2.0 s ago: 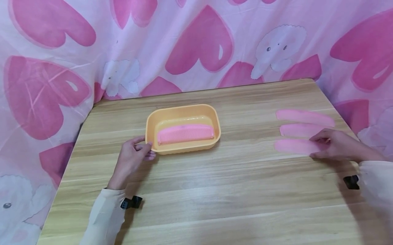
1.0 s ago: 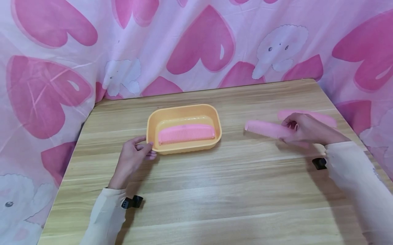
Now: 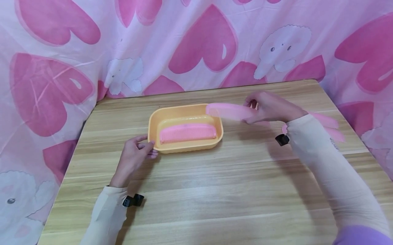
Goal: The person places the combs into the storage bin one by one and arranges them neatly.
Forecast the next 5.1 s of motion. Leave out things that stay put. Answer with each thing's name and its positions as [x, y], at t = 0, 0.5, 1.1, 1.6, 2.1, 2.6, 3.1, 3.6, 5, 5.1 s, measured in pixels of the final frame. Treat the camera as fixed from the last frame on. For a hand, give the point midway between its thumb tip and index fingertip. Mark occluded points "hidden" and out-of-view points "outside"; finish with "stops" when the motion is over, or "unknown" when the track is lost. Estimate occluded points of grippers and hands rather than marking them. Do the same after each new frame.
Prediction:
pink plastic comb: [238, 112] [211, 111] [191, 118] [187, 125] [188, 131] stops
right hand: [246, 116] [220, 114] [200, 120] [195, 128] [197, 131] [197, 126] [222, 113] [256, 111] [317, 133] [319, 133]

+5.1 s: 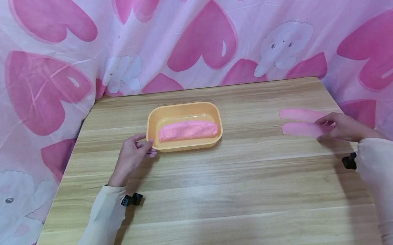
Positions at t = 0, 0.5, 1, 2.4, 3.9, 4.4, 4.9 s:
pink plastic comb: [314, 130] [312, 130] [303, 131] [245, 111] [186, 124] [187, 128] [188, 129]
right hand: [320, 132] [319, 134] [309, 135] [251, 114] [194, 124] [196, 128] [195, 127]

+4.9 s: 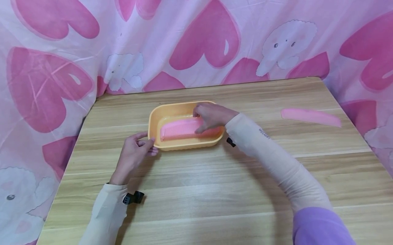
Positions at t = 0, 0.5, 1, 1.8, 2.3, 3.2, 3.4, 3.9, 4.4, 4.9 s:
pink plastic comb: [311, 116] [311, 116] [311, 116] [311, 116] [314, 117] [311, 116] [311, 116] [308, 119] [299, 118] [281, 110]
right hand: [196, 126] [210, 114] [247, 110] [302, 117] [314, 119] [319, 121] [319, 121] [315, 124] [305, 122] [288, 114]

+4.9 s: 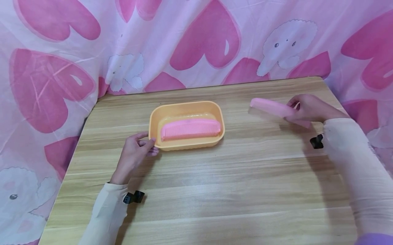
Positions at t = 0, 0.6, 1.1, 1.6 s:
pink plastic comb: [281, 110] [247, 103] [210, 108] [191, 119]
right hand: [289, 114] [256, 107] [220, 111] [201, 120]

